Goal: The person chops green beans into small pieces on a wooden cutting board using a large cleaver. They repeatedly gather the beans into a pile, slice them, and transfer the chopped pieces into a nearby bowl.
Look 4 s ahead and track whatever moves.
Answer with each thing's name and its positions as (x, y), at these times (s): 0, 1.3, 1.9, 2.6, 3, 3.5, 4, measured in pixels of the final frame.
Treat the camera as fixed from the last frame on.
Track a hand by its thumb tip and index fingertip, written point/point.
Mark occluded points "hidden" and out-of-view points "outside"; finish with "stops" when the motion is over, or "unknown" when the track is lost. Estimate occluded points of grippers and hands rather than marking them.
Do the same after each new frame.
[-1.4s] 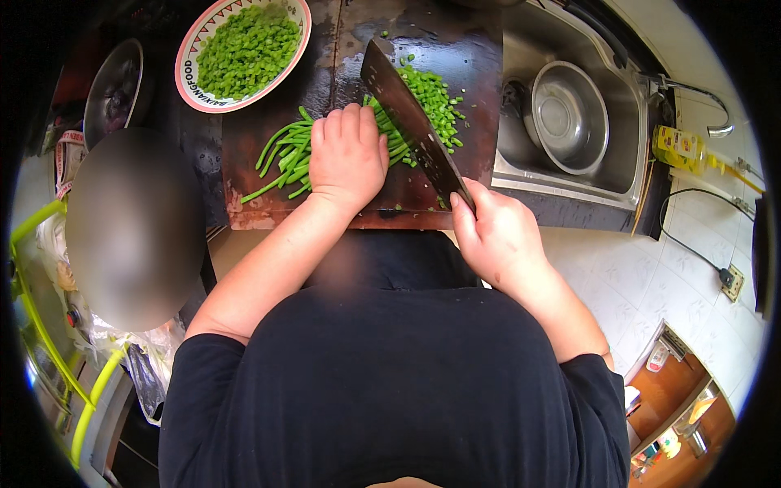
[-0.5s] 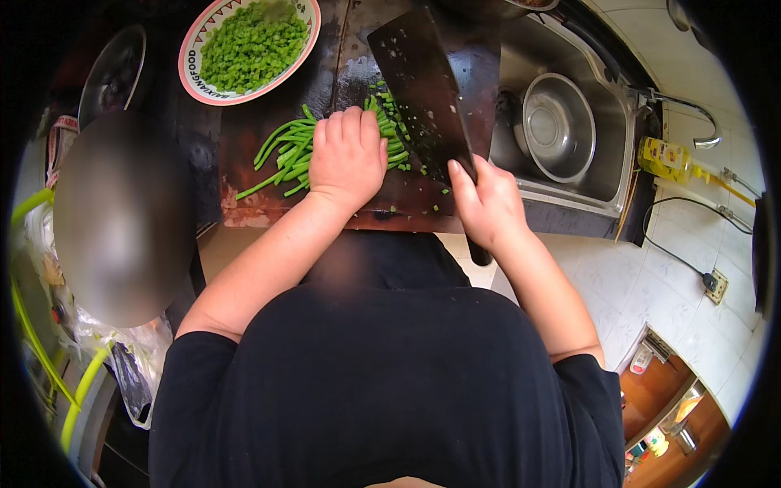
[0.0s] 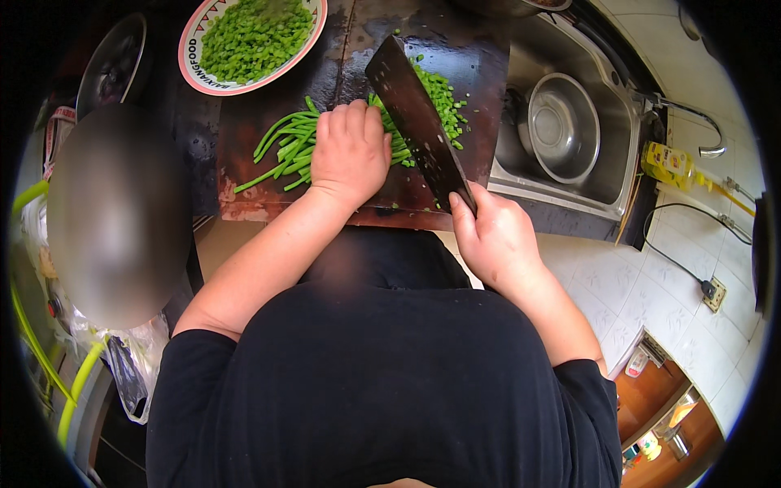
large dark cleaver: (417, 118) (417, 120) (394, 83) (408, 112) (387, 85) (420, 107) (402, 110)
left hand: (386, 137)/(376, 111) (370, 130)/(369, 113) stops
right hand: (453, 199)/(455, 193) (452, 204)/(454, 196) (422, 144)/(429, 156) (444, 189)/(452, 191) (411, 158)/(421, 166) (451, 197)/(451, 185) (437, 187)/(443, 191)

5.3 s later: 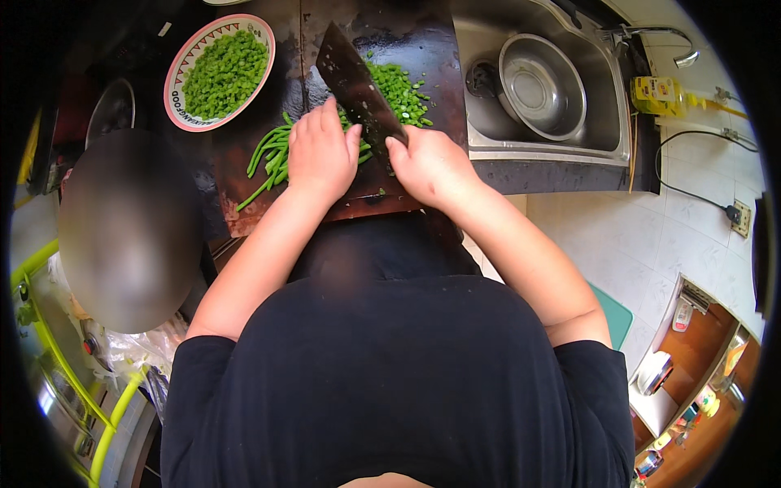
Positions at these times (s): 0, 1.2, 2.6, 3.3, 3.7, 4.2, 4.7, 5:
large dark cleaver: (358, 87) (381, 81) (392, 92) (392, 84) (382, 106) (385, 81) (374, 99) (375, 82)
bunch of long green beans: (307, 149) (323, 144) stops
left hand: (355, 131)/(331, 100) (357, 132)/(340, 106) (362, 131)/(346, 109) (361, 131)/(349, 109) (356, 129)/(349, 114) stops
right hand: (390, 141)/(399, 147) (426, 139)/(429, 134) (442, 158)/(448, 157) (430, 143)/(441, 149) (432, 168)/(441, 168) (424, 141)/(434, 145) (419, 152)/(434, 161) (417, 141)/(428, 147)

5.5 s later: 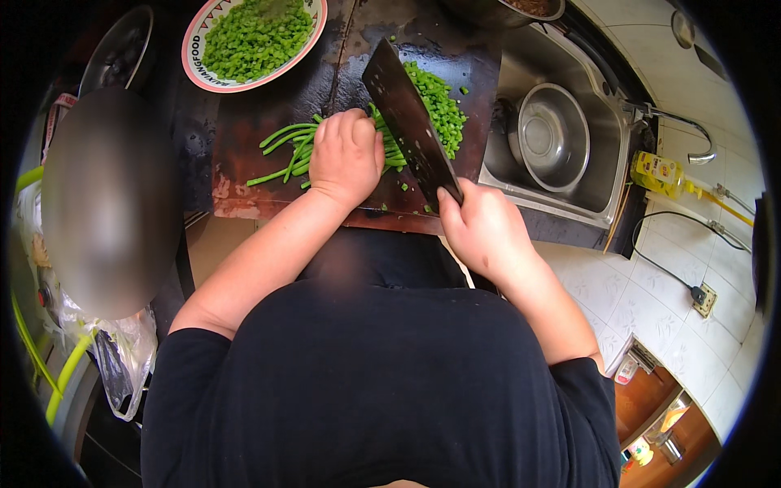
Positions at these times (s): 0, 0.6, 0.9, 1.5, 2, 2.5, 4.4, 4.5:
large dark cleaver: (408, 116) (416, 121) (401, 109) (414, 122) (398, 94) (413, 128) stops
right hand: (439, 190)/(448, 198) (448, 202)/(453, 203) (429, 177)/(440, 188) (445, 202)/(452, 204) (421, 156)/(427, 167) (446, 207)/(452, 209) (438, 207)/(447, 211) (437, 204)/(446, 209)

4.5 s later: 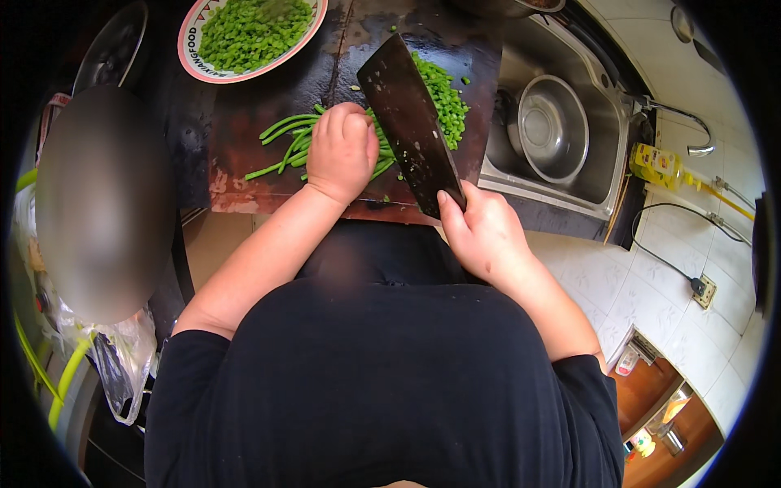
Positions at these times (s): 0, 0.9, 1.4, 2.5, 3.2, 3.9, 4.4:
large dark cleaver: (408, 118) (384, 86) (430, 86) (410, 118) (408, 119) (418, 99) (387, 100)
left hand: (367, 128)/(367, 120) (366, 169)/(355, 101) (364, 164)/(357, 112) (372, 139)/(364, 111) (368, 138)/(362, 114) (367, 136)/(363, 116) (368, 139)/(363, 122)
right hand: (440, 195)/(449, 200) (410, 153)/(417, 159) (463, 148)/(464, 152) (448, 192)/(454, 196) (447, 197)/(454, 199) (442, 174)/(448, 178) (417, 172)/(427, 180)

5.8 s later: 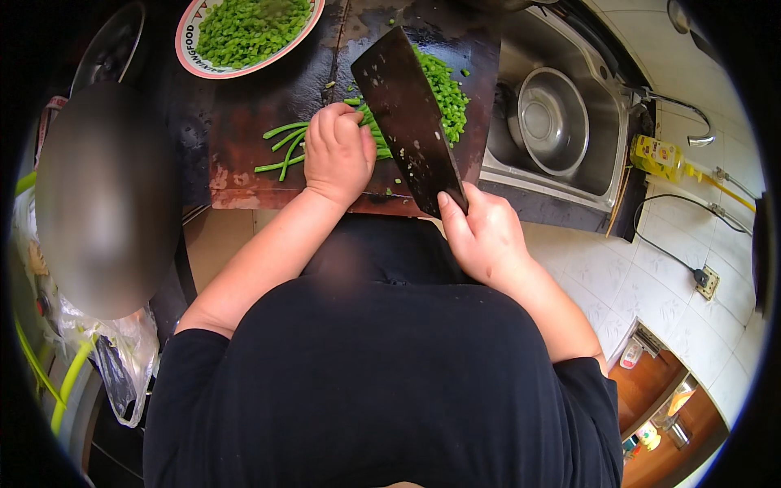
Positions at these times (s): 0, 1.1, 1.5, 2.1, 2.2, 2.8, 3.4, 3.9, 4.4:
large dark cleaver: (405, 116) (413, 92) (411, 93) (411, 91) (423, 93) (411, 114) (416, 111) (392, 89) (409, 117)
bunch of long green beans: (332, 139) (340, 137) (349, 131) (341, 135) (343, 136) (338, 139) stops
left hand: (362, 129)/(358, 115) (381, 122)/(374, 107) (334, 84)/(326, 78) (369, 125)/(364, 98) (369, 125)/(365, 98) (371, 128)/(369, 110) (363, 127)/(366, 110) (368, 128)/(371, 113) (364, 126)/(362, 116)
right hand: (441, 198)/(448, 199) (442, 148)/(447, 156) (441, 146)/(445, 155) (441, 158)/(445, 165) (451, 172)/(454, 175) (439, 183)/(445, 190) (445, 196)/(450, 196) (413, 156)/(421, 167) (439, 200)/(443, 198)

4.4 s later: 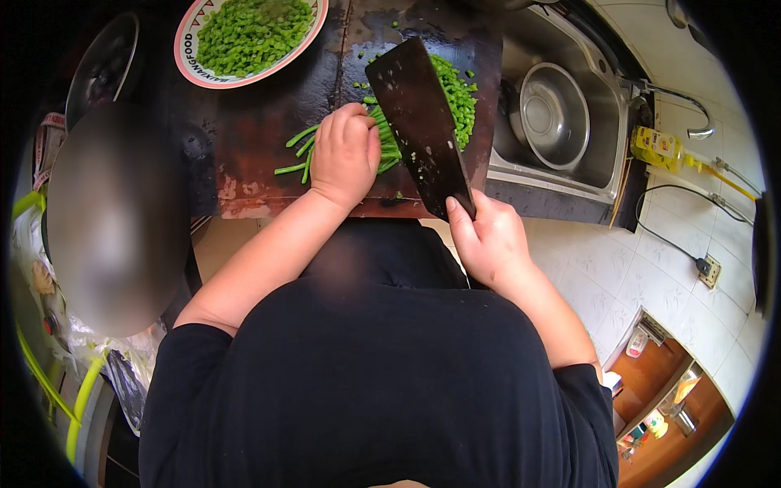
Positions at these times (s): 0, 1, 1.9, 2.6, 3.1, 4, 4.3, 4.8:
large dark cleaver: (417, 122) (413, 124) (407, 122) (393, 91) (393, 96) (437, 101) (433, 125) (443, 119)
bunch of long green beans: (343, 143) (342, 143) (342, 145) (341, 142) (350, 147) (365, 145) (369, 141) (376, 139)
left hand: (371, 130)/(369, 121) (371, 130)/(368, 122) (369, 132)/(365, 123) (386, 142)/(361, 95) (369, 174)/(356, 121) (383, 145)/(379, 114) (391, 152)/(380, 113) (374, 123)/(373, 110)
right hand: (450, 204)/(453, 200) (446, 200)/(453, 205) (441, 201)/(448, 203) (418, 161)/(424, 170) (417, 174)/(421, 165) (474, 194)/(475, 190) (471, 214)/(467, 201) (475, 206)/(471, 193)

